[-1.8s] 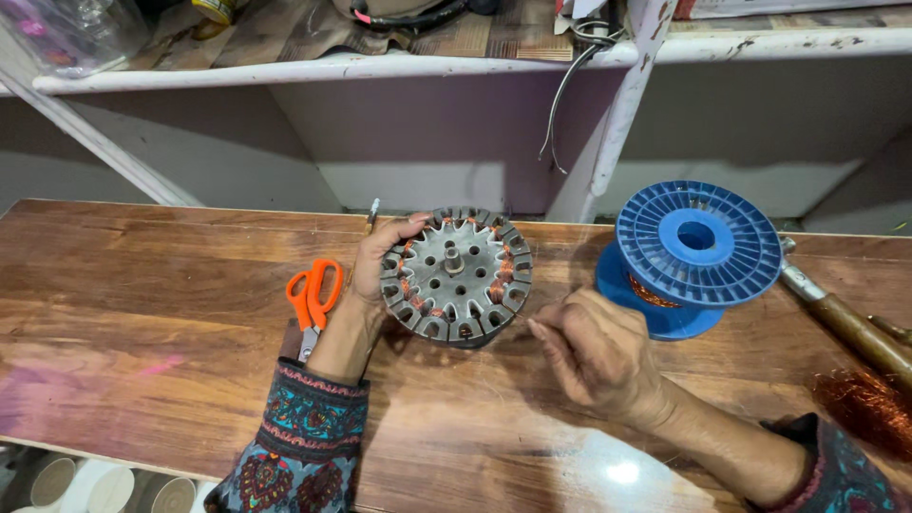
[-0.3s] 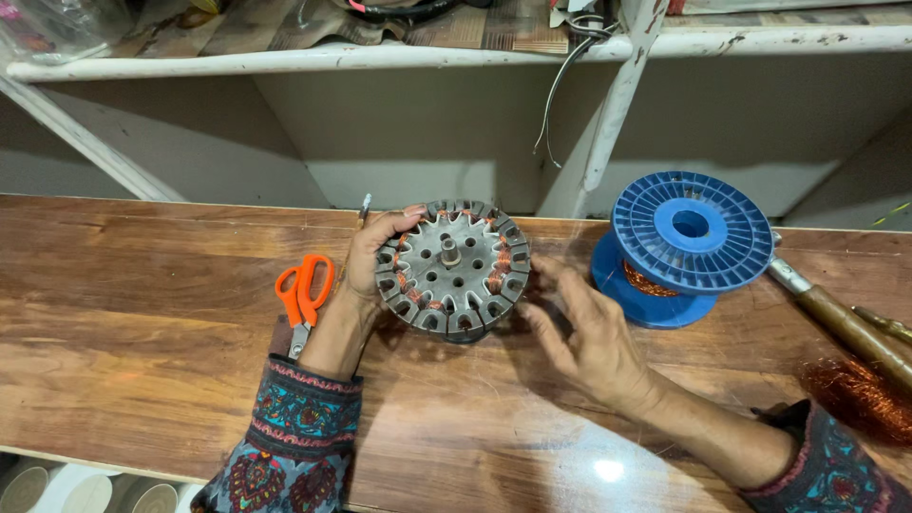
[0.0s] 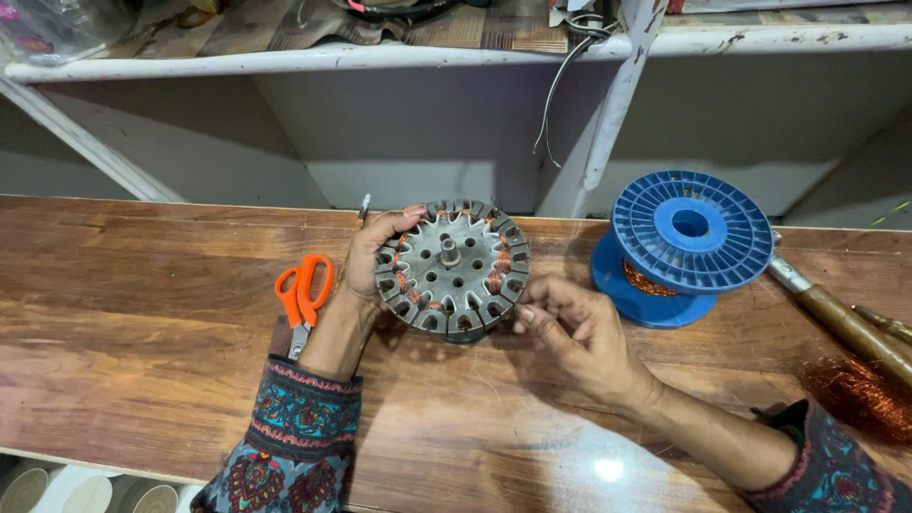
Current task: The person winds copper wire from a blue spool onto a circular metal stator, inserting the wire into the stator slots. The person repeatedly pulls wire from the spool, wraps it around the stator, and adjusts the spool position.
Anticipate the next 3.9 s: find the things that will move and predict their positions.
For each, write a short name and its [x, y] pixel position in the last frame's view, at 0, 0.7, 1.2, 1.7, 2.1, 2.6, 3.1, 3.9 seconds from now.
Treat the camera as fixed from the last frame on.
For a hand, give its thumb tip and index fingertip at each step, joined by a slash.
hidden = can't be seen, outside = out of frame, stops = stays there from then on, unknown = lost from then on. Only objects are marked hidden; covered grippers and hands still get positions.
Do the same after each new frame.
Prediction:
round slotted metal stator: [452, 268] [451, 266] [456, 268] [474, 255] [509, 270] [529, 279] [542, 272] [538, 269]
thin copper wire strand: [519, 308] [532, 323] hidden hidden hidden hidden hidden [553, 351]
left hand: [410, 216]/[425, 210] [409, 214]/[425, 212] [451, 217]/[437, 166] [487, 218]/[488, 197] [518, 187]/[518, 151] [549, 221]/[572, 195] [568, 249]/[562, 223] [559, 249]/[549, 229]
right hand: [522, 316]/[518, 309] [546, 319]/[562, 330] [524, 295]/[540, 220] [487, 345]/[498, 226] [510, 358]/[527, 226] [530, 365]/[550, 236] [549, 346]/[632, 210] [565, 355]/[585, 379]

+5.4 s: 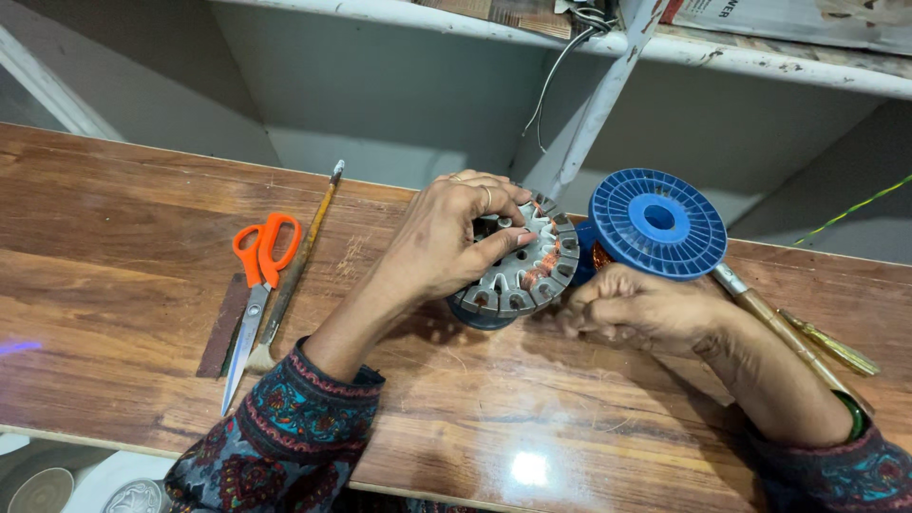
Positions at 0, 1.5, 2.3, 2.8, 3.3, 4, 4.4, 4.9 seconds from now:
thin copper wire strand: [553, 316] [577, 318] [589, 375] [557, 362] [526, 349] [575, 352] [535, 327] [568, 299]
right hand: [583, 325]/[590, 341] [607, 330]/[585, 351] [635, 407]/[679, 404] [572, 352]/[576, 315] [543, 360]/[530, 364] [608, 387]/[612, 385] [548, 343]/[543, 335] [574, 308]/[563, 317]

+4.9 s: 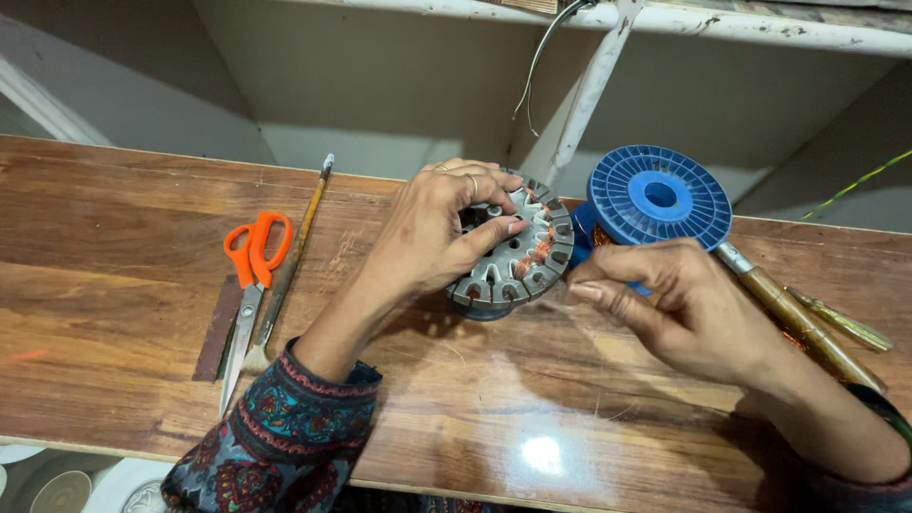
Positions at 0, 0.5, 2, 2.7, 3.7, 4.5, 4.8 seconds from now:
thin copper wire strand: [567, 286] [582, 407] [558, 296] hidden [608, 338] [524, 328] [561, 300]
right hand: [573, 296]/[563, 305] [610, 415]/[599, 413] [590, 307]/[585, 309] [583, 336]/[593, 303] [627, 353]/[675, 370] [570, 316]/[549, 339] [585, 304]/[573, 307]

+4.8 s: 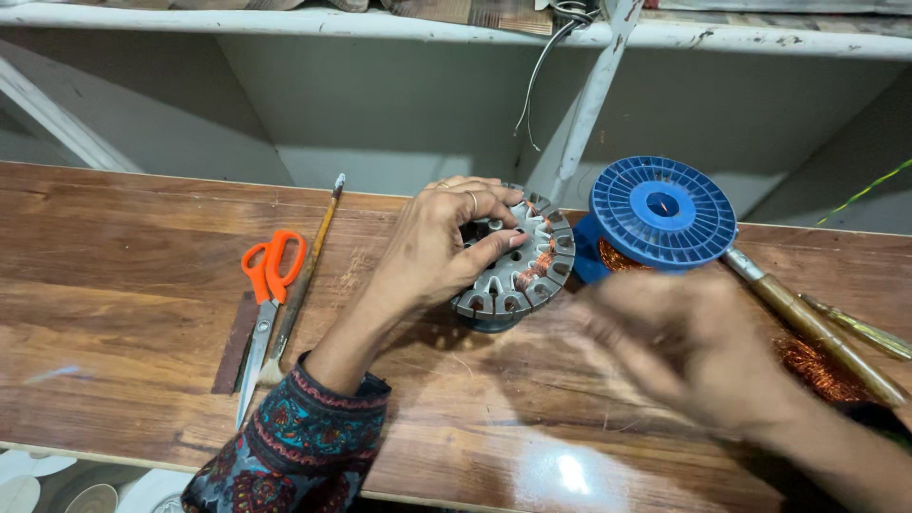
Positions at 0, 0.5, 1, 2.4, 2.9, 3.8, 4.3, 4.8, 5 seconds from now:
round slotted metal stator: [503, 252] [505, 251] [505, 250] [502, 253] [494, 263] stops
thin copper wire strand: [570, 311] [556, 312] [543, 314] [550, 306] [546, 327] [526, 355] [514, 372] [654, 375] [623, 360]
left hand: [516, 242]/[512, 223] [515, 240]/[512, 221] [517, 239]/[510, 223] [513, 244]/[510, 225] [508, 254]/[507, 235] [507, 271]/[506, 253] [510, 265]/[507, 249] stops
right hand: [593, 314]/[582, 317] [617, 360]/[627, 321] [568, 319]/[567, 326] [566, 309]/[574, 297] [594, 351]/[566, 344] [565, 368]/[579, 327] [574, 391]/[583, 395] [676, 403]/[675, 389] [605, 364]/[602, 321]

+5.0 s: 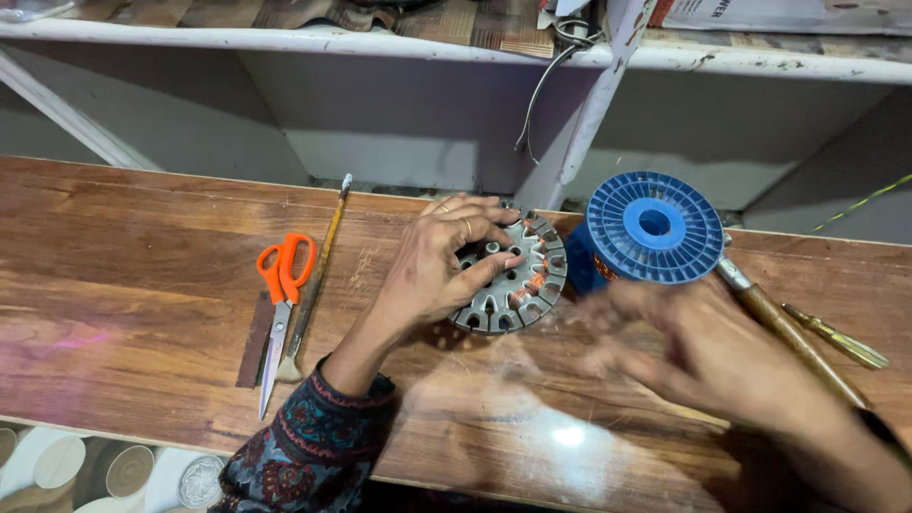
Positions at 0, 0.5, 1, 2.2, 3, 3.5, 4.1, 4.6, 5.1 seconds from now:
thin copper wire strand: [616, 352] [549, 319] [572, 366] [542, 360] [565, 344] [582, 333] [565, 343] [551, 352] [553, 371]
right hand: [597, 359]/[597, 317] [574, 329]/[575, 329] [602, 374]/[588, 366] [558, 373]/[573, 379] [572, 343]/[581, 312] [606, 333]/[605, 345] [575, 334]/[585, 311] [578, 375]/[579, 371] [601, 368]/[613, 324]

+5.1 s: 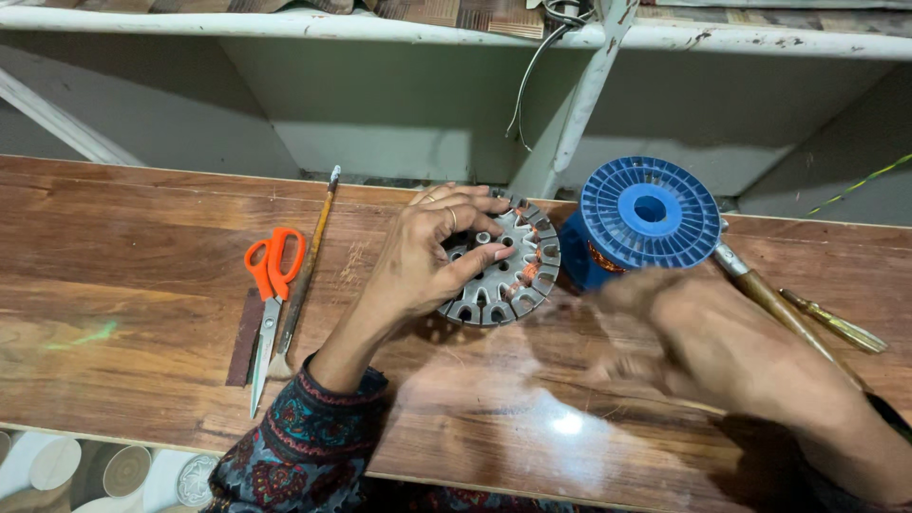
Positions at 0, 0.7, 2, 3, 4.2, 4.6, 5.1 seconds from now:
thin copper wire strand: [549, 362] [552, 388] [640, 296] [573, 359] [635, 303] [578, 337] [511, 377]
right hand: [597, 359]/[609, 313] [598, 392]/[586, 393] [689, 322]/[663, 302] [623, 378]/[586, 360] [668, 333]/[663, 325] [587, 345]/[595, 298] [559, 403]/[540, 388]

